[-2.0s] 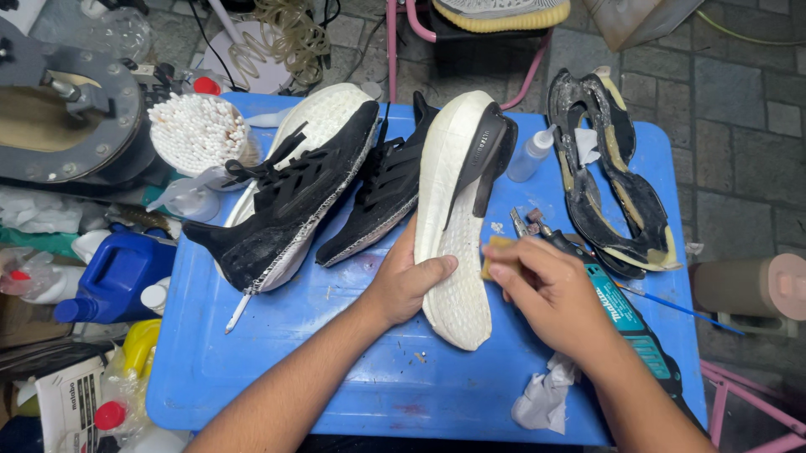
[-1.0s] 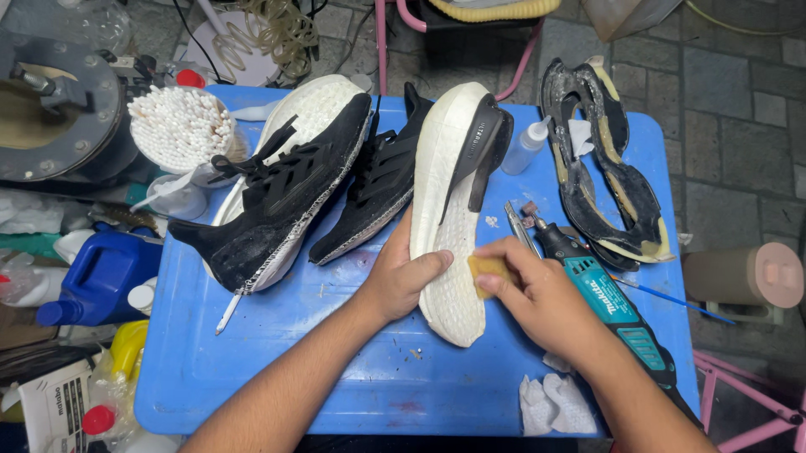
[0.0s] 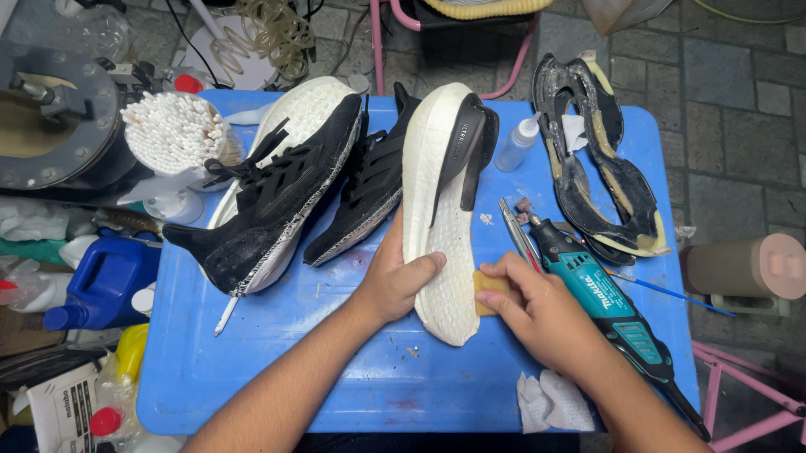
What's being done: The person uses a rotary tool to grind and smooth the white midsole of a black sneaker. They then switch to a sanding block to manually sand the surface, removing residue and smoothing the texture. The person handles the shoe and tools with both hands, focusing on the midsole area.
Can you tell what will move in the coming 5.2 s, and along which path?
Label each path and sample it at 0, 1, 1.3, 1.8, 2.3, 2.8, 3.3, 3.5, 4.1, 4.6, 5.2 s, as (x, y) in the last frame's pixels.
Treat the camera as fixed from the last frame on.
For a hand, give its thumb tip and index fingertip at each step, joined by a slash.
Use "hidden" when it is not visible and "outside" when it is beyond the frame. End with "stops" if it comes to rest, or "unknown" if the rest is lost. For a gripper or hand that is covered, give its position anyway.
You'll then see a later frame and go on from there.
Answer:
white midsole with black heel clip: (443, 211) (444, 213) (445, 213) (445, 216) (449, 216) (448, 220) (450, 225) stops
yellow-brown sanding block: (492, 292) (502, 301) (490, 321) (493, 302) (491, 258) (490, 315) (492, 302) (498, 329) (499, 335) (495, 311) (497, 302)
left hand: (438, 263)/(432, 186) (434, 273)/(428, 193) (433, 276)/(429, 194) (435, 275)/(432, 193) (438, 275)/(438, 196) stops
right hand: (484, 296)/(490, 280) (501, 306)/(499, 289) (480, 330)/(487, 312) (487, 304)/(491, 284) (493, 257)/(489, 241) (487, 319)/(487, 303) (487, 300)/(497, 292) (496, 324)/(492, 307) (497, 336)/(495, 319) (490, 313)/(496, 300) (493, 301)/(487, 282)

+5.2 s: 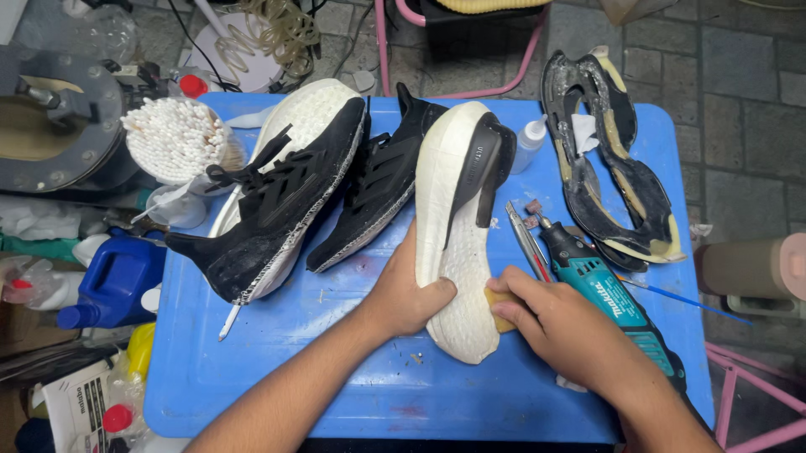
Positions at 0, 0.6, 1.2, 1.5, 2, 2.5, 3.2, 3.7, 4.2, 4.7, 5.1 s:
white midsole with black heel clip: (457, 230) (459, 232) (459, 231) (458, 227) (441, 217) (431, 212) (438, 211) stops
yellow-brown sanding block: (501, 308) (502, 300) (504, 290) (507, 290) (528, 252) (493, 252) (490, 262) (492, 267) (507, 322) (510, 292) (504, 277)
left hand: (445, 282)/(442, 201) (448, 286)/(447, 206) (449, 285)/(442, 200) (446, 286)/(439, 200) (438, 284)/(421, 203) (435, 280)/(415, 205) (438, 276)/(417, 196) stops
right hand: (497, 307)/(492, 288) (494, 296)/(495, 283) (493, 286)/(491, 281) (499, 289)/(499, 275) (524, 264)/(535, 228) (483, 263)/(480, 225) (493, 262)/(482, 250) (496, 273)/(487, 259) (515, 325)/(504, 311) (505, 289)/(505, 269) (495, 277)/(497, 253)

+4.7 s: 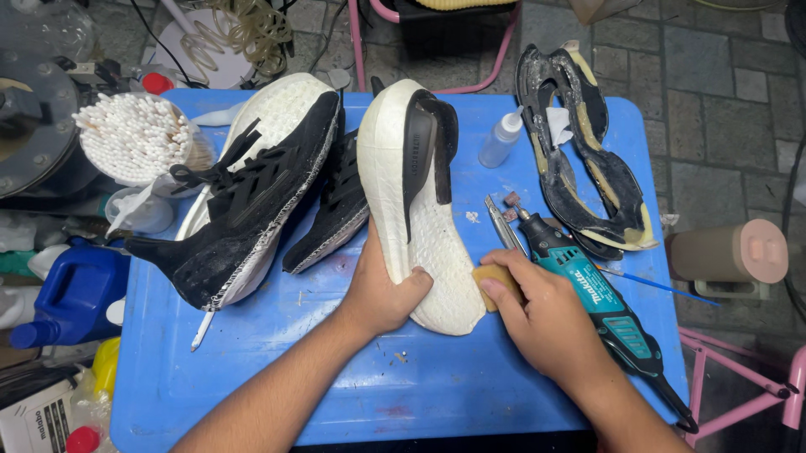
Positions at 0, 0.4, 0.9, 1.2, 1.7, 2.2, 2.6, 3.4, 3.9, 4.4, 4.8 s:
yellow-brown sanding block: (492, 284) (486, 270) (491, 268) (499, 321) (498, 315) (494, 310) (484, 277) (506, 307) (522, 334) (516, 321) (520, 321)
right hand: (487, 281)/(486, 262) (477, 270)/(478, 246) (487, 272)/(486, 248) (494, 323)/(488, 297) (490, 315)/(487, 299) (488, 311)/(482, 289) (480, 276)/(480, 258) (502, 307)/(495, 288) (508, 344)/(497, 290) (508, 330)/(485, 275) (515, 334)/(489, 282)

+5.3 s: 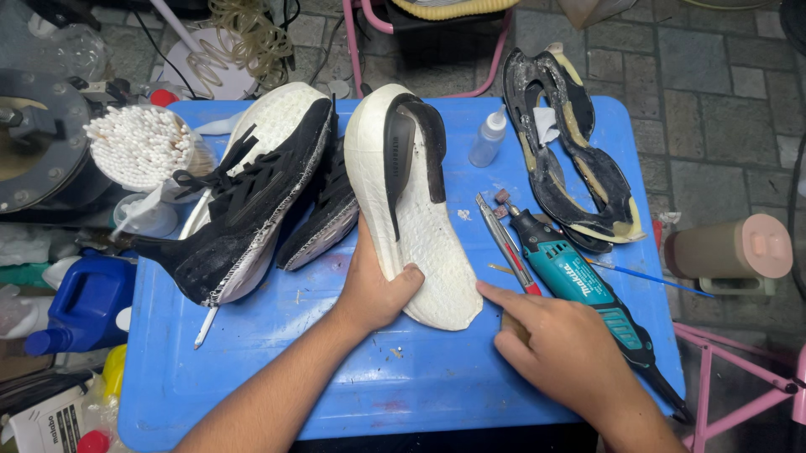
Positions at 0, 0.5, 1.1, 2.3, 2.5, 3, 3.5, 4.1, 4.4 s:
white midsole with black heel clip: (411, 208) (398, 205) (397, 219) (364, 357) (380, 359) (395, 327) (390, 319) (389, 311) (389, 311)
yellow-brown sanding block: (514, 326) (530, 319) (516, 295) (537, 290) (524, 279) (505, 273) (492, 256) (444, 244) (439, 253)
left hand: (413, 272)/(378, 184) (408, 272)/(378, 194) (406, 291)/(387, 216) (363, 282)/(414, 252) (414, 294)/(441, 305) (404, 275)/(451, 269) (412, 285)/(420, 229) (400, 273)/(425, 243) (397, 276)/(422, 244)
right hand: (500, 335)/(483, 284) (507, 310)/(508, 306) (483, 287)/(490, 275) (514, 277)/(502, 245) (494, 279)/(484, 250) (502, 294)/(505, 237) (477, 267)/(487, 227) (441, 252)/(448, 217) (434, 263)/(439, 234)

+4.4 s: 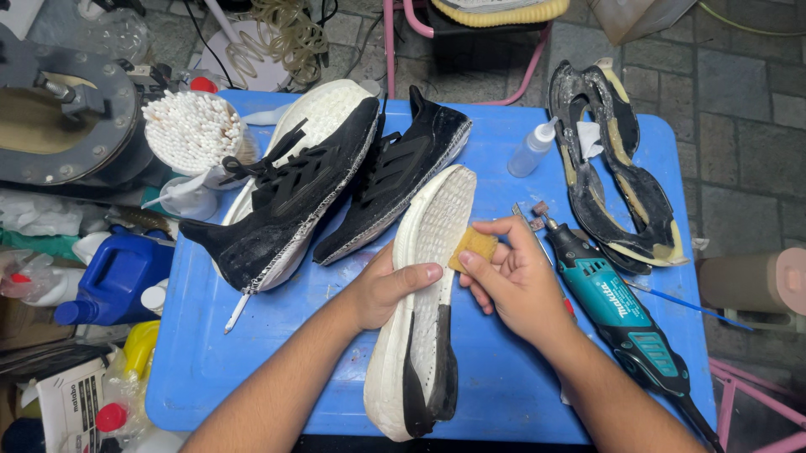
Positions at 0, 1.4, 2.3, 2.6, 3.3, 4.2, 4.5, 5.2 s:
yellow-brown sanding block: (472, 250) (455, 307) (466, 276) (456, 302) (464, 275) (471, 266) (461, 319) (465, 290)
left hand: (433, 270)/(455, 240) (429, 282)/(452, 239) (434, 284)/(458, 247) stops
right hand: (467, 259)/(473, 232) (447, 320)/(442, 298) (461, 286)/(461, 264) (452, 306)/(443, 289) (459, 277)/(461, 261) (467, 263)/(467, 251) (453, 324)/(449, 312) (459, 290)/(460, 276)

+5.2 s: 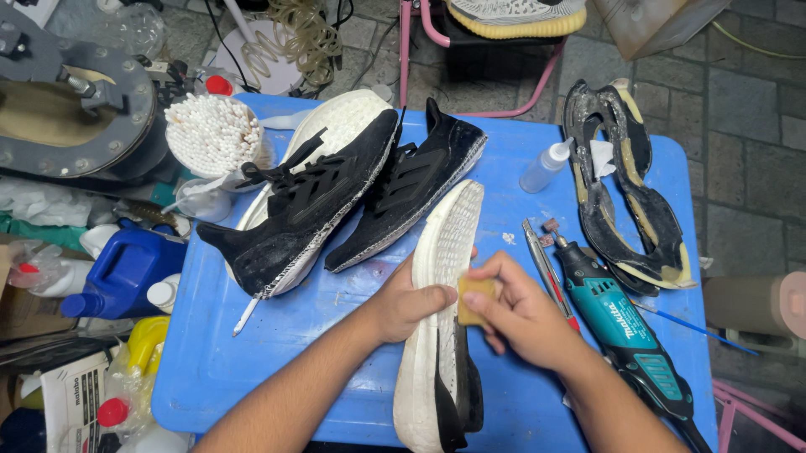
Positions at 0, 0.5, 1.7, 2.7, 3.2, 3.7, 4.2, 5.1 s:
yellow-brown sanding block: (476, 299) (468, 338) (512, 244) (502, 256) (501, 256) (474, 299) (468, 300) (469, 329)
left hand: (447, 294)/(466, 246) (441, 297)/(463, 251) (430, 291)/(459, 235) (459, 287)/(459, 223) (445, 288)/(447, 195) (446, 282)/(462, 226) (442, 278)/(458, 236) (445, 280)/(458, 238)
right hand: (471, 300)/(471, 286) (458, 343)/(453, 329) (508, 263)/(522, 218) (490, 284)/(510, 233) (489, 288)/(504, 230) (468, 323)/(463, 274) (461, 322)/(458, 277) (467, 343)/(449, 319)

